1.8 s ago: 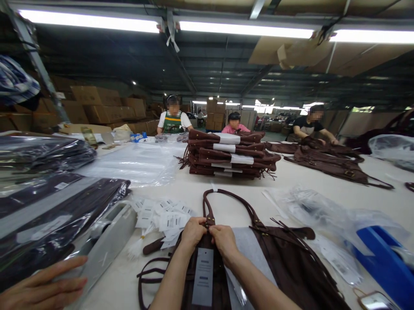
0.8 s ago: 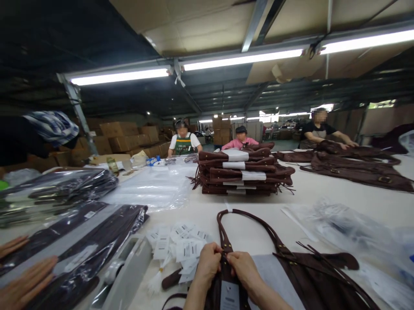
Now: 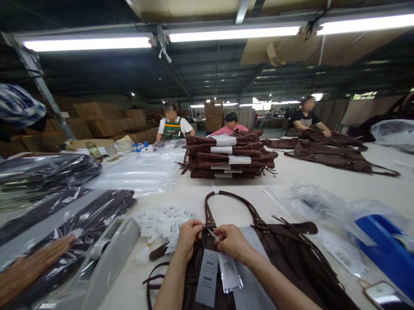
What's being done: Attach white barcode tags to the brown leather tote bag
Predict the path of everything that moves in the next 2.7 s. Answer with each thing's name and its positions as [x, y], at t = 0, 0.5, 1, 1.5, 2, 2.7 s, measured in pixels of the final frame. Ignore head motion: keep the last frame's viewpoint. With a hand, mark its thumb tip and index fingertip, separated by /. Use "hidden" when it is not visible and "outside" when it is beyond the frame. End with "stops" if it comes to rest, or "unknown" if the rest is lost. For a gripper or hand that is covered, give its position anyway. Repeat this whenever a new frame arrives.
small white barcode tag in plastic sleeve: [228, 270] [223, 267] [220, 253] [208, 245] [210, 246] [202, 241]
left hand: [203, 226]/[204, 227] [199, 223]/[198, 222] [200, 224]/[198, 222] [200, 241]/[198, 244] [195, 249]/[194, 250] [209, 256]/[208, 259]
right hand: [221, 248]/[212, 237] [218, 246]/[215, 235] [220, 245]/[219, 234] [210, 244]/[212, 241] [213, 247]/[212, 242] [206, 244]/[210, 244]

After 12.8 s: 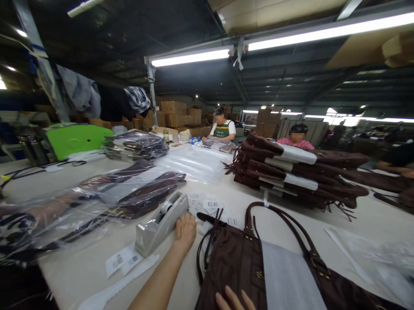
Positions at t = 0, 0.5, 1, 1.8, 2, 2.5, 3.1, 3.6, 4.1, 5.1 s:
grey barcode hang tag: hidden hidden hidden hidden hidden hidden [201, 160] [200, 153] [235, 168] [317, 215]
left hand: [194, 222]/[194, 222] [196, 200]/[197, 207] [199, 199]/[200, 205] [199, 203]/[202, 205] [199, 204]/[202, 206] [198, 205]/[201, 207] [198, 205]/[200, 207] [199, 206]/[200, 203] [198, 206]/[199, 208] [300, 285]/[286, 281]

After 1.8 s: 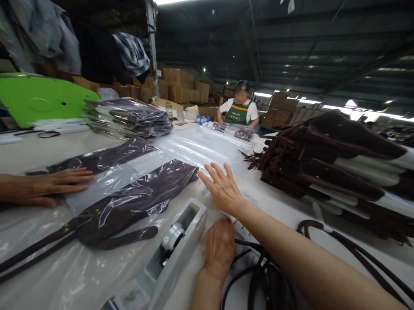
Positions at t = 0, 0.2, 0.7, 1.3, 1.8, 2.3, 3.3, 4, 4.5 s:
grey barcode hang tag: hidden hidden hidden [234, 150] [234, 138] [329, 181] outside outside hidden
right hand: [214, 189]/[200, 174] [209, 184]/[208, 186] [220, 165]/[219, 171] [235, 157]/[237, 163] [240, 145]/[242, 151] [338, 196]/[329, 202] unknown

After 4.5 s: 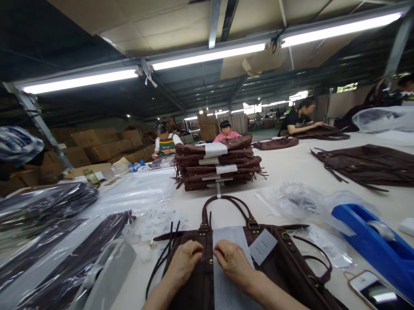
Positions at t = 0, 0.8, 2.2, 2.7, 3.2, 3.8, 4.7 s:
grey barcode hang tag: [263, 246] [233, 225] hidden hidden [223, 258] [224, 264] [209, 266]
brown leather tote bag: [234, 269] [241, 259] [219, 254] stops
left hand: [199, 252]/[204, 253] [200, 233]/[201, 229] [192, 229]/[195, 228] [187, 226]/[190, 221] [194, 227]/[196, 227] [195, 228]/[197, 229] [198, 234]/[201, 234]
right hand: [216, 251]/[215, 256] [210, 225]/[209, 229] [221, 226]/[217, 230] [204, 235]/[200, 238] [212, 239]/[210, 242] [202, 265]/[197, 267] [208, 249]/[204, 252]

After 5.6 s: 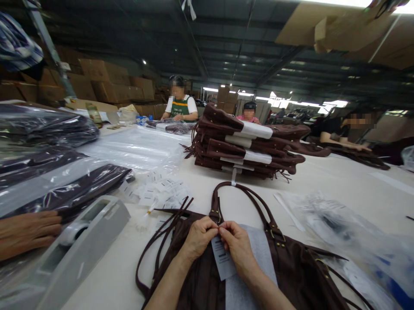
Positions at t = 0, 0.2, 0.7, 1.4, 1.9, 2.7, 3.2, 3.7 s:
grey barcode hang tag: [223, 257] [222, 255] [218, 261] [211, 262] stops

